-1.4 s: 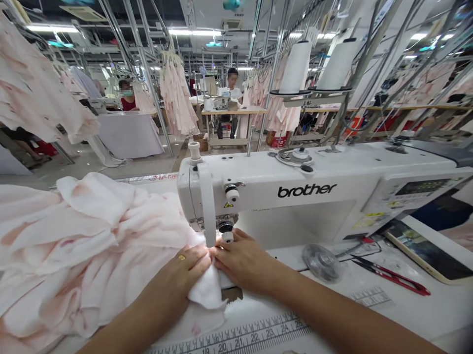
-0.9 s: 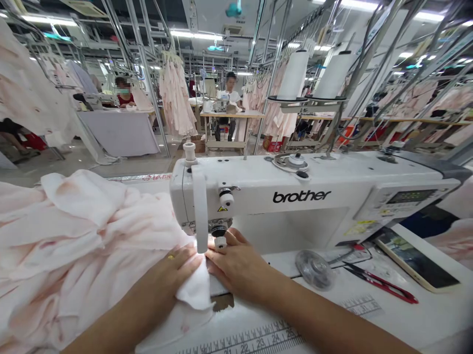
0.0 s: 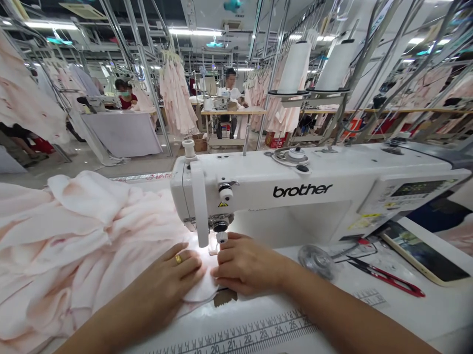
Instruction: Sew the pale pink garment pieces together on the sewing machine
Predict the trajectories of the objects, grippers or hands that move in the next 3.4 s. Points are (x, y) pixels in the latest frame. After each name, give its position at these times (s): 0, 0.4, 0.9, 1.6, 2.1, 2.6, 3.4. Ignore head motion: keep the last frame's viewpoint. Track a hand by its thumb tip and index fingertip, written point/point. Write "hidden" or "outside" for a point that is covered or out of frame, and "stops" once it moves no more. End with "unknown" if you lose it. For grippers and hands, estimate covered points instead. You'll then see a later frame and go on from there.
pale pink garment: (96, 246) (97, 243) (92, 241) (92, 245) (74, 243) stops
left hand: (195, 283)/(205, 277) (201, 283)/(209, 271) (195, 268)/(207, 262) (199, 279)/(205, 286) (196, 262)/(207, 261) (191, 246)/(204, 247) (188, 239)/(201, 244)
right hand: (217, 283)/(222, 280) (216, 275)/(228, 273) (216, 277)/(225, 274) (217, 283)/(221, 277) (211, 272)/(211, 266) (210, 268)/(207, 251) (209, 266)/(208, 250)

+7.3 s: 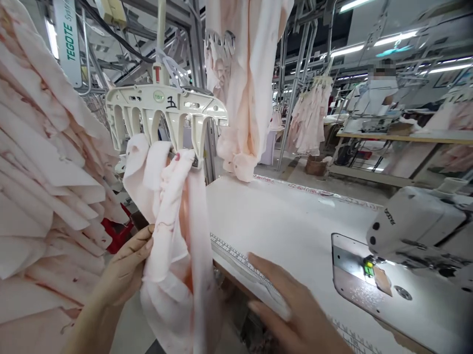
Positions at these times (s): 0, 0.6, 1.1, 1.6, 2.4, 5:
pale pink garment: (174, 246) (184, 238) (195, 229) (205, 224) (188, 229) (272, 218)
cream plastic clip hanger: (164, 108) (159, 107) (180, 108) (187, 110) (165, 105) (256, 89)
left hand: (158, 240)/(162, 229) (135, 223)/(136, 218) unknown
right hand: (260, 304)/(252, 261) (251, 219)/(249, 229) (258, 226)/(250, 215) (216, 241)/(207, 220) (206, 260)/(198, 256) (341, 248)/(331, 246)

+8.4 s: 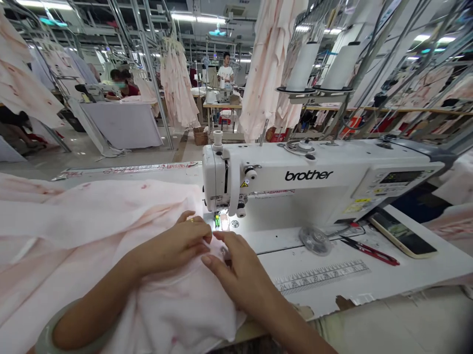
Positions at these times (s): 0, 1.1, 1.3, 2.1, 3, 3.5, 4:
pale pink garment: (111, 246) (103, 247) (105, 248) (105, 247) (127, 235) (132, 234) (134, 236)
left hand: (205, 245)/(207, 250) (206, 272)/(205, 269) (206, 274)/(206, 268) (209, 282)/(206, 282) (201, 235)/(203, 237) unknown
right hand: (208, 258)/(211, 244) (208, 278)/(221, 277) (208, 281)/(224, 279) (218, 280)/(208, 280) (220, 264)/(223, 268) stops

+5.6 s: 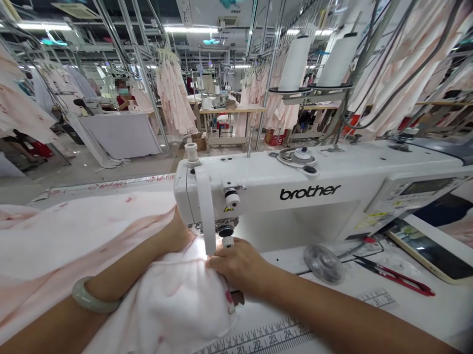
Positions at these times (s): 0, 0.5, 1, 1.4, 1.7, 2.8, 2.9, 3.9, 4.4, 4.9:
pale pink garment: (107, 256) (113, 251) (100, 259) (69, 280) (87, 274) (118, 255) (116, 255) (93, 265) (88, 261) (102, 260)
right hand: (213, 267)/(211, 269) (212, 268)/(205, 265) (217, 313)/(225, 305) (211, 295)/(225, 294) (217, 260)/(239, 273) (220, 266)/(228, 269) (219, 268)/(229, 269) (216, 265)/(215, 257) (215, 262)/(224, 257) (225, 288)/(228, 282)

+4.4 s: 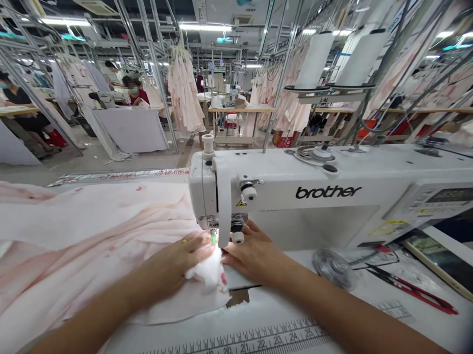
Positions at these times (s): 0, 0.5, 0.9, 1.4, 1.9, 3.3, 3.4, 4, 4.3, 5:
pale pink garment: (100, 246) (113, 246) (112, 251) (98, 251) (105, 246) (116, 246) (119, 244) (99, 241) (99, 241) (89, 242)
left hand: (190, 263)/(218, 251) (200, 281)/(211, 284) (207, 278)/(214, 284) (206, 261)/(218, 258) (211, 269)/(215, 279) (212, 278)/(220, 284) (212, 277)/(221, 282) (207, 248)/(215, 247) (203, 243)/(213, 246) (201, 239)/(212, 245)
right hand: (221, 258)/(229, 254) (230, 285)/(234, 279) (230, 311)/(231, 298) (222, 289)/(223, 277) (224, 299)/(228, 289) (228, 291)/(230, 283) (226, 288)/(230, 281) (218, 274)/(225, 255) stops

